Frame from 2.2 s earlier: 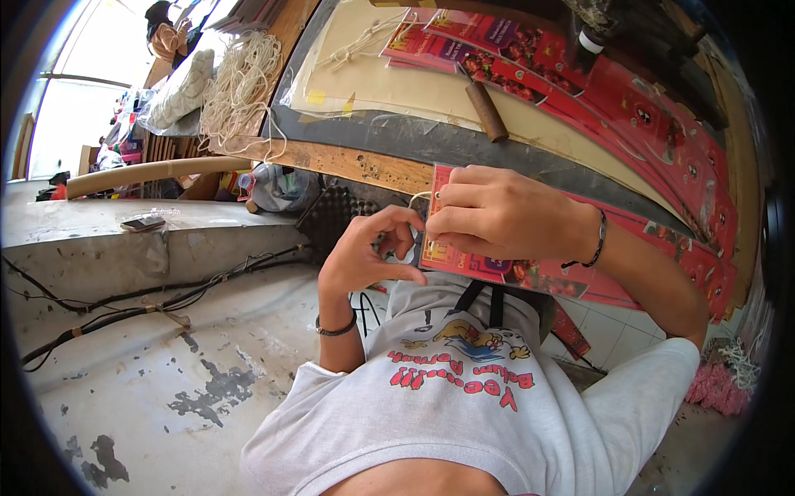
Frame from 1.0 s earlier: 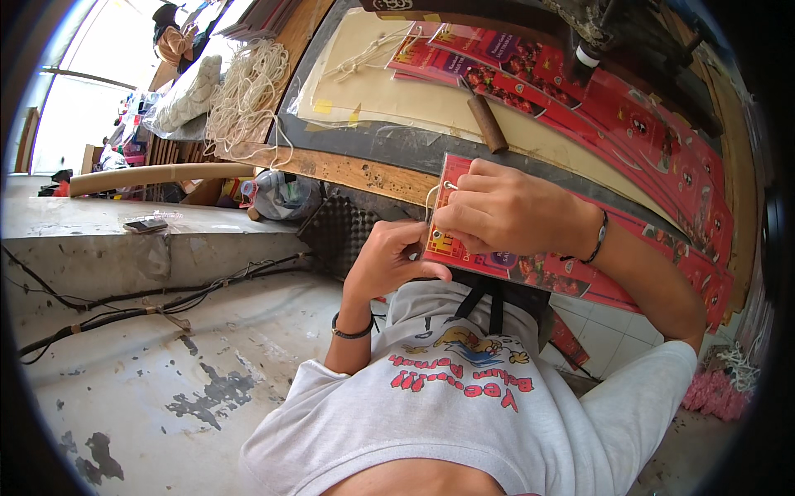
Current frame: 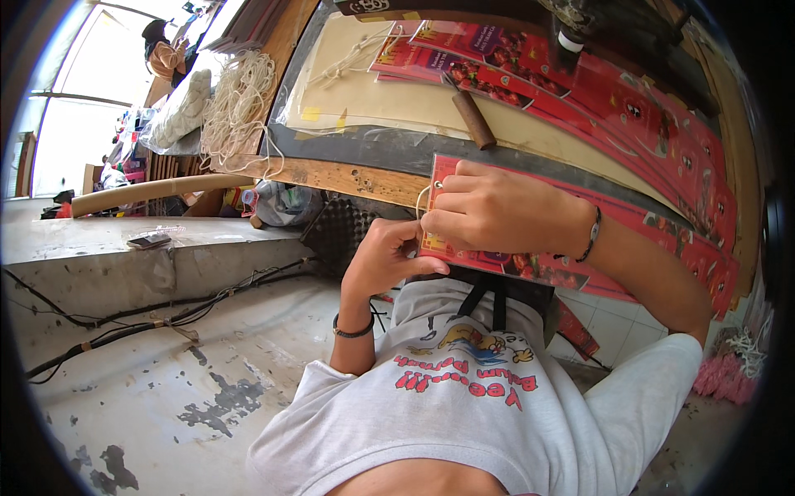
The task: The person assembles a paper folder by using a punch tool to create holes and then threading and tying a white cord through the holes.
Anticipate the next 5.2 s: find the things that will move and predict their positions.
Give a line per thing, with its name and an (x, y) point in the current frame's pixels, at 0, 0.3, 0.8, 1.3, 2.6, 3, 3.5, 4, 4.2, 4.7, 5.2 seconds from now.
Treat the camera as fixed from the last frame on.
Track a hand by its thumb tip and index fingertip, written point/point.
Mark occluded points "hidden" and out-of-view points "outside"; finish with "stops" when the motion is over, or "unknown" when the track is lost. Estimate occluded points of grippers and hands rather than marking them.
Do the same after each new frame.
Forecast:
white cord: (420, 198) (420, 199) (415, 203) (414, 203) (421, 209) (423, 208) (423, 207) (408, 215) (400, 227) (373, 229) (370, 202)
left hand: (449, 274)/(423, 248) (448, 277)/(428, 246) (427, 242)/(434, 225) (419, 235)/(429, 229) (404, 213)/(445, 221) (398, 207)/(443, 201) (407, 204)/(452, 194) (422, 218)/(447, 204) (410, 221)/(434, 220) (398, 210)/(402, 212) (391, 185)/(394, 185)
right hand: (449, 238)/(439, 226) (448, 237)/(441, 225) (448, 234)/(437, 226) (448, 235)/(431, 226) (450, 228)/(441, 223) (449, 230)/(443, 223) (448, 229)/(443, 222) (451, 232)/(441, 222) (449, 233)/(434, 222) (444, 235)/(425, 205) (439, 241)/(406, 169)

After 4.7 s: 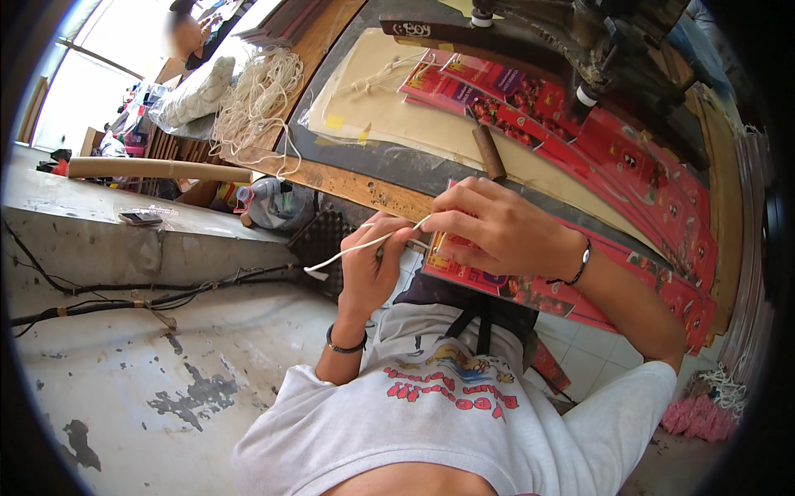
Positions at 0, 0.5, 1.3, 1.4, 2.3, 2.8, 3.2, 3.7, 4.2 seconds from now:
white cord: (383, 239) (384, 214) (396, 203) (395, 201) (428, 211) (430, 213) (431, 208) (451, 220) (443, 219)
left hand: (408, 225)/(411, 227) (407, 201)/(408, 201) (422, 203)/(413, 185) (407, 194)/(398, 177) (455, 224)/(454, 217) (449, 230)/(447, 224) (417, 201)/(401, 178) (453, 221)/(441, 209) (434, 203)/(438, 188)
right hand: (449, 253)/(437, 223) (443, 259)/(425, 187) (446, 238)/(435, 212) (445, 243)/(434, 212) (446, 245)/(434, 184) (444, 248)/(424, 192) (448, 249)/(449, 228) (448, 230)/(458, 202) (451, 217)/(451, 203)

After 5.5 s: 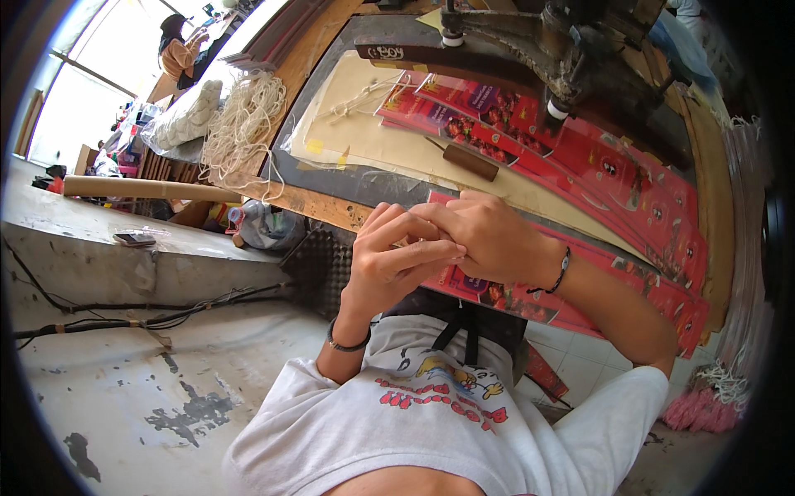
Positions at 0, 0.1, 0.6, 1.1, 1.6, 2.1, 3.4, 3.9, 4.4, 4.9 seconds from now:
white cord: (445, 242) (432, 226) (420, 245) (422, 248) (426, 250) (432, 250) (454, 214) (456, 218) (425, 261) (426, 268)
left hand: (447, 262)/(453, 243) (438, 243)/(438, 227) (426, 226)/(426, 211) (430, 225)/(431, 211) (434, 230)/(433, 216) (442, 232)/(439, 215) (452, 225)/(445, 210) (453, 229)/(447, 212) stops
right hand: (433, 250)/(418, 217) (430, 242)/(419, 212) (436, 228)/(438, 212) (443, 230)/(438, 217) (444, 231)/(443, 216) (452, 232)/(451, 221) (458, 216)/(458, 202) (452, 230)/(457, 206) (453, 244)/(451, 214) (458, 250)/(453, 225)

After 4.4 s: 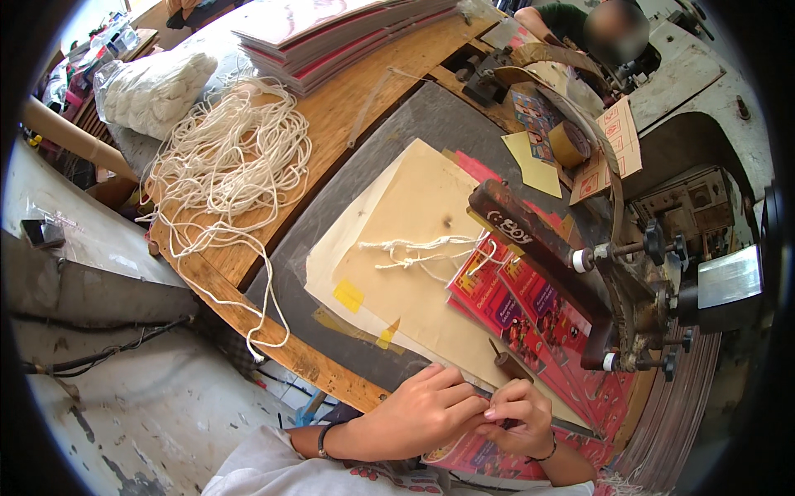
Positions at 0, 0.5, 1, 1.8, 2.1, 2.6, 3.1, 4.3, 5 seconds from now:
white cord: (447, 446) (447, 451) (446, 452) (455, 420) (455, 417) (456, 413) (462, 414) (459, 412) (473, 397)
left hand: (474, 420)/(478, 408) (473, 423)/(475, 409) (470, 421)/(471, 410) (465, 398)/(452, 389) (461, 386)/(449, 385) (464, 374)/(443, 379) (473, 387)/(462, 390) (467, 403)/(468, 388) (463, 404)/(466, 393)
right hand: (470, 430)/(484, 412) (470, 431)/(477, 416) (467, 431)/(474, 413) (484, 409)/(490, 392) (489, 413)/(490, 394) (494, 409)/(493, 399) (499, 402)/(496, 390) (488, 398)/(494, 392) (502, 384)/(500, 374)

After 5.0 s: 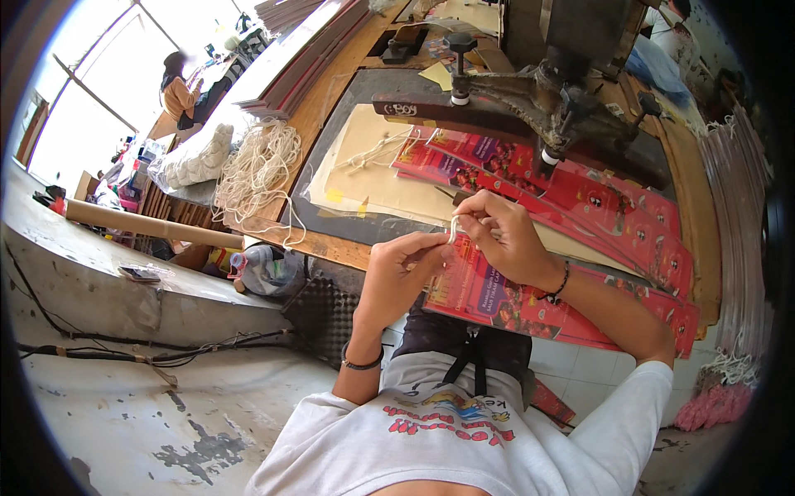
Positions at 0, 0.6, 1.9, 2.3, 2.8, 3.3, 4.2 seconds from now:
left hand: (445, 252)/(448, 244) (447, 242)/(445, 220) (432, 243)/(435, 233) (433, 236)/(439, 228) (441, 241)/(440, 227) (442, 242)/(442, 237) (435, 235)/(434, 231)
right hand: (465, 220)/(462, 214) (456, 235)/(452, 227) (456, 244)/(443, 232) (456, 233)/(446, 220) (458, 231)/(457, 222) (457, 237)/(458, 227) (443, 250)/(443, 243)

